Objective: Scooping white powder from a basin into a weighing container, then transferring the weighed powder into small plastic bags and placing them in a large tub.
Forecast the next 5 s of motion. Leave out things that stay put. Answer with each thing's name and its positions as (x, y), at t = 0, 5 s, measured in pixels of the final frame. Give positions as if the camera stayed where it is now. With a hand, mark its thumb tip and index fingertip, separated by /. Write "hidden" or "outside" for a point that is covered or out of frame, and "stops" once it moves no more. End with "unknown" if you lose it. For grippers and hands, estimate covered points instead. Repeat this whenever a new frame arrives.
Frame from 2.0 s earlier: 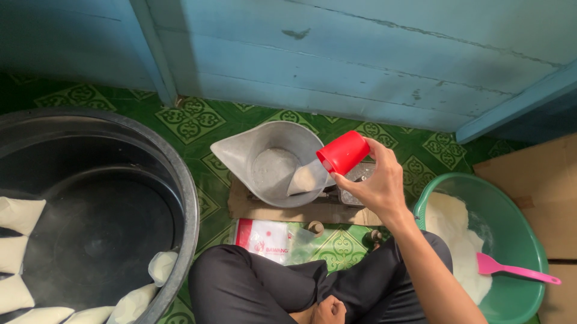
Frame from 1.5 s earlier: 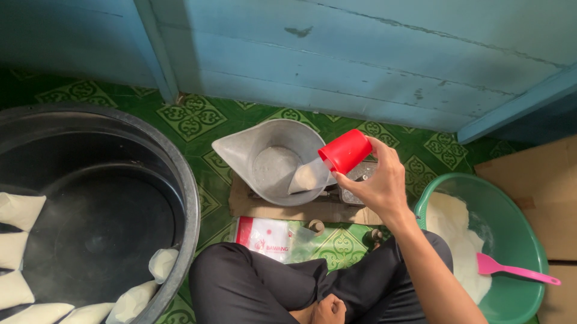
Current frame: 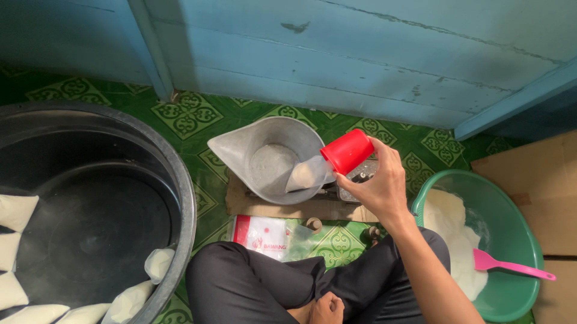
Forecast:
red plastic cup: (347, 152) (491, 237)
left hand: (337, 303)/(336, 309) outside
right hand: (342, 175)/(368, 138) (506, 248)/(505, 237)

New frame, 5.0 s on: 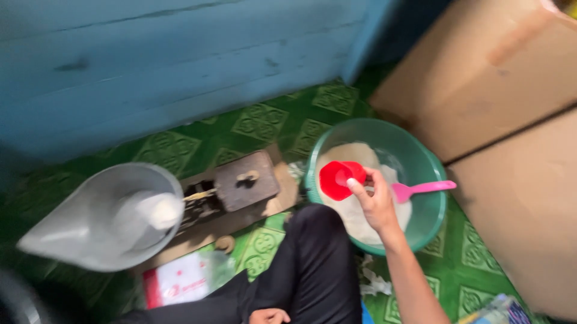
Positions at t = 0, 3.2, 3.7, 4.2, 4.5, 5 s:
red plastic cup: (342, 179) (154, 167) (154, 167) (150, 168) (151, 168) (169, 162)
right hand: (352, 184)/(357, 171) (154, 198)/(168, 144) (153, 199)/(166, 144) (153, 195)/(159, 145) (153, 195)/(160, 144) (168, 180)/(192, 141)

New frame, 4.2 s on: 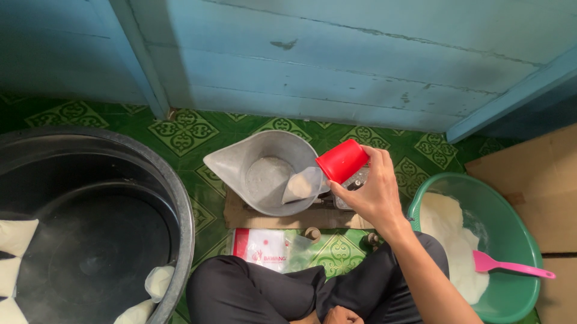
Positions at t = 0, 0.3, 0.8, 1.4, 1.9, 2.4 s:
right hand: (333, 183)/(361, 147) (333, 182)/(362, 146) (346, 175)/(369, 151) (328, 183)/(356, 147) stops

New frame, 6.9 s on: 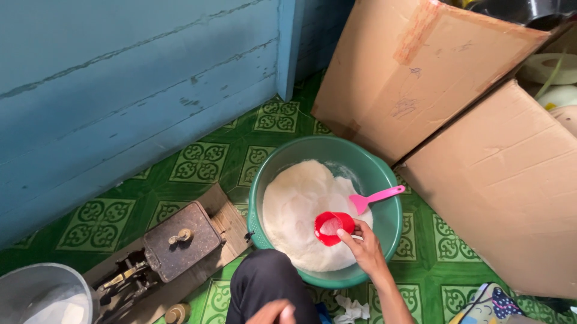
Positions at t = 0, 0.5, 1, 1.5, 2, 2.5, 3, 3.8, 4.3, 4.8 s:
left hand: (289, 308)/(289, 305) (320, 258)/(322, 226) (320, 257)/(322, 227) (319, 259)/(323, 236) (319, 254)/(320, 248) (312, 256)/(313, 251) (318, 259)/(322, 245) (313, 243)/(301, 250) (304, 247)/(299, 245) (303, 248)/(300, 246)

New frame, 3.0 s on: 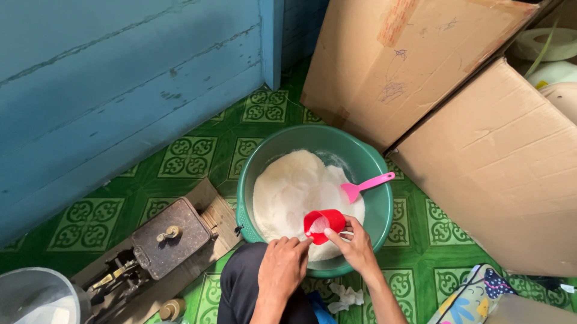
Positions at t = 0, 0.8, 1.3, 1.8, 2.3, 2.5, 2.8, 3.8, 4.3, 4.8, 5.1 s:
red plastic cup: (324, 225) (330, 225) (330, 226) (328, 224) (329, 220) (328, 216) (306, 199) (4, 300) outside outside outside
left hand: (305, 252)/(309, 238) (300, 237)/(288, 244) (291, 241)/(287, 239) (291, 242)/(288, 240) (290, 242)/(285, 234) (293, 241)/(289, 243) (277, 288)/(273, 285) outside outside outside outside
right hand: (327, 234)/(337, 218) (329, 233)/(344, 218) (332, 233)/(343, 220) (336, 229)/(338, 219) (336, 225)/(340, 212) (336, 221)/(337, 209) (318, 203)/(316, 186) outside/(31, 257) outside outside outside

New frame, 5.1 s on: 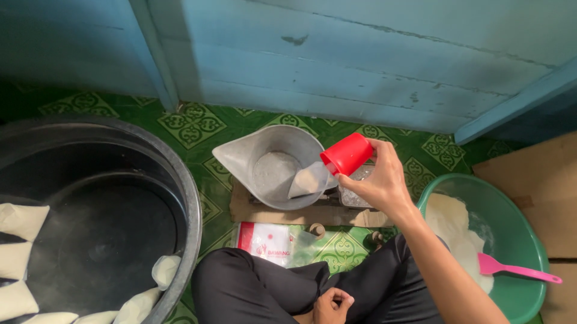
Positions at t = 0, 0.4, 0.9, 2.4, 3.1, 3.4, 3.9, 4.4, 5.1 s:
red plastic cup: (346, 155) (347, 156) (345, 156) (344, 158) (362, 167) (397, 182) (494, 240) (489, 292) (498, 296)
left hand: (349, 301)/(345, 300) (349, 301)/(346, 301) (350, 302)/(347, 303) (351, 302)/(349, 303) (351, 306)/(349, 302) (344, 307)/(342, 304) (403, 288)/(401, 286) (501, 303)/(499, 303) (482, 296)/(482, 284)
right hand: (344, 177)/(366, 142) (343, 179)/(366, 143) (339, 179)/(361, 143) (338, 182)/(361, 144) (372, 174)/(376, 162) (415, 190)/(405, 181) (512, 253)/(497, 247) (480, 294)/(502, 297) (486, 301)/(515, 294)

